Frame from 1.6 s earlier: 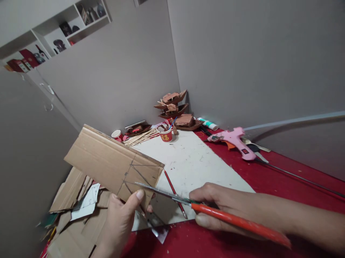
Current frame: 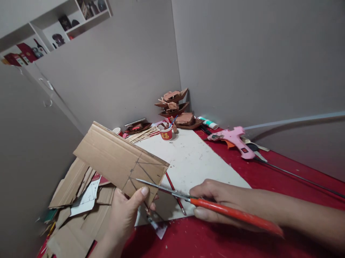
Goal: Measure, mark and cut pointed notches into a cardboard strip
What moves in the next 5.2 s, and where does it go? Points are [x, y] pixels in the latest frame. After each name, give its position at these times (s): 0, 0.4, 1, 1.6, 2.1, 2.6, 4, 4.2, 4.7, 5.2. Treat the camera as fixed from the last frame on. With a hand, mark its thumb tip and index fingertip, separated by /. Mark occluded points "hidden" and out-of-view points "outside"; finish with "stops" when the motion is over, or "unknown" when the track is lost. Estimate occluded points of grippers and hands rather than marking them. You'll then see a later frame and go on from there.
marked cardboard strip: [121, 162] [120, 159] [124, 160] [125, 165] [125, 164] [127, 163] [104, 163] [108, 163] [119, 166] [119, 171]
orange and green scissors: [192, 200] [189, 198] [191, 198] [190, 201] [192, 201] [191, 202] [185, 200] [184, 201] [184, 204] [186, 208]
left hand: [149, 186]/[149, 184] [136, 180]/[135, 182] [140, 182]/[139, 183] [131, 177]/[131, 179] [130, 177]/[133, 172] [131, 178]/[134, 171] [123, 172]/[119, 170] [124, 172]/[119, 168] [131, 176]/[126, 175] [131, 180]/[125, 202]
right hand: [193, 215]/[212, 217] [192, 219]/[210, 215] [191, 213]/[210, 215] [192, 216]/[212, 219] [194, 217]/[217, 218] [193, 215]/[216, 220] [184, 214]/[201, 217] [183, 216]/[200, 219] [184, 218]/[199, 220] [184, 221]/[201, 223]

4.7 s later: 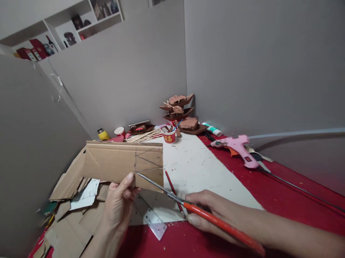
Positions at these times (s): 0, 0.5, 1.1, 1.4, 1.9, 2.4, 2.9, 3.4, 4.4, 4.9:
marked cardboard strip: [123, 163] [124, 168] [127, 171] [126, 171] [134, 164] [135, 165] [118, 160] [115, 159] [112, 160] [109, 160]
orange and green scissors: [185, 205] [187, 209] [189, 210] [190, 210] [190, 202] [192, 203] [194, 209] [213, 202] [196, 205] [197, 200]
left hand: [136, 173]/[130, 173] [135, 178]/[128, 198] [133, 183]/[129, 182] [133, 182]/[130, 183] [128, 172]/[123, 173] [130, 175]/[125, 172] [109, 166]/[108, 163] [107, 165]/[110, 162] [108, 167]/[110, 163] [107, 165]/[109, 165]
right hand: [185, 218]/[200, 222] [186, 222]/[202, 226] [184, 223]/[196, 226] [185, 224]/[199, 228] [185, 212]/[200, 217] [186, 216]/[202, 218] [198, 227]/[210, 223] [217, 219]/[214, 208] [196, 223]/[213, 224] [195, 214]/[213, 220]

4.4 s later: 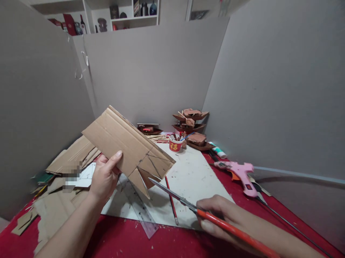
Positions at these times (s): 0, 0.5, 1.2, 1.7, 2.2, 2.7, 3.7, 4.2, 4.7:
marked cardboard strip: [127, 147] [124, 146] [134, 154] [140, 157] [141, 157] [142, 156] [143, 157] [141, 155] [127, 149]
orange and green scissors: [197, 211] [197, 208] [194, 210] [189, 209] [192, 214] [191, 216] [190, 215] [188, 213] [186, 215]
left hand: [124, 151]/[123, 149] [122, 150]/[121, 150] [129, 153]/[129, 151] [140, 161]/[140, 154] [139, 159]/[139, 151] [140, 160]/[139, 151] [145, 167]/[144, 166] [142, 164]/[142, 163] [135, 157]/[134, 157]
right hand: [196, 227]/[209, 234] [194, 220]/[208, 230] [191, 220]/[204, 231] [185, 221]/[201, 232] [193, 227]/[206, 242] [188, 226]/[206, 239] [188, 226]/[205, 237] [188, 222]/[202, 235] [186, 228]/[199, 238]

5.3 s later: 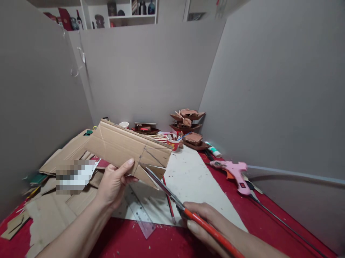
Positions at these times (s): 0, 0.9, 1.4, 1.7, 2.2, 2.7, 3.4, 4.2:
marked cardboard strip: [128, 153] [139, 158] [140, 159] [139, 155] [133, 152] [121, 146] [120, 147] [123, 150]
orange and green scissors: [185, 211] [183, 214] [183, 216] [188, 212] [187, 205] [188, 201] [188, 211] [184, 211]
left hand: [137, 160]/[135, 158] [144, 168]/[140, 166] [143, 169]/[136, 171] [137, 164]/[133, 162] [127, 156]/[123, 155] [115, 153]/[113, 144] [111, 150]/[112, 140] [112, 151]/[112, 144]
right hand: [186, 220]/[193, 233] [178, 223]/[191, 232] [177, 235]/[188, 235] [181, 224]/[196, 232] [185, 219]/[201, 224] [187, 216]/[204, 220] [189, 228]/[199, 225] [178, 221]/[195, 228]

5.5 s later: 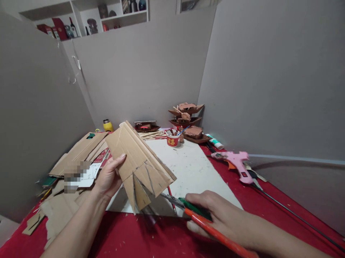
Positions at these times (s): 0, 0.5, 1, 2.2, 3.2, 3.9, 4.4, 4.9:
marked cardboard strip: [136, 162] [134, 156] [137, 159] [144, 168] [150, 174] [147, 180] stops
orange and green scissors: [185, 209] [182, 209] [183, 210] [182, 215] [186, 223] [187, 223] [187, 221] [185, 224]
left hand: [127, 155]/[129, 152] [125, 154]/[126, 149] [128, 156]/[129, 153] [132, 159]/[135, 155] [136, 163]/[143, 160] [136, 163]/[138, 161] [137, 163]/[137, 164] [138, 166]/[137, 168]
right hand: [189, 224]/[201, 222] [179, 222]/[193, 224] [179, 223]/[195, 227] [180, 230]/[188, 232] [180, 232]/[198, 238] [185, 239]/[198, 246] [188, 236]/[192, 237] [185, 236]/[194, 243]

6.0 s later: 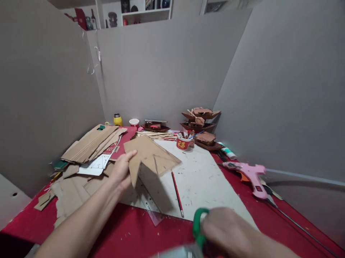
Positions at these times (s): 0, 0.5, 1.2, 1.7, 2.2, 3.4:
marked cardboard strip: hidden [149, 150] [143, 142] [169, 162] [170, 163] [121, 131]
orange and green scissors: [196, 247] [185, 227] [196, 212] [228, 170] [225, 175] [197, 200]
right hand: outside/[213, 248] [193, 252]/[203, 233] [197, 228]/[207, 218] [209, 180]/[208, 180] [207, 190]/[204, 186] [207, 217]/[184, 211]

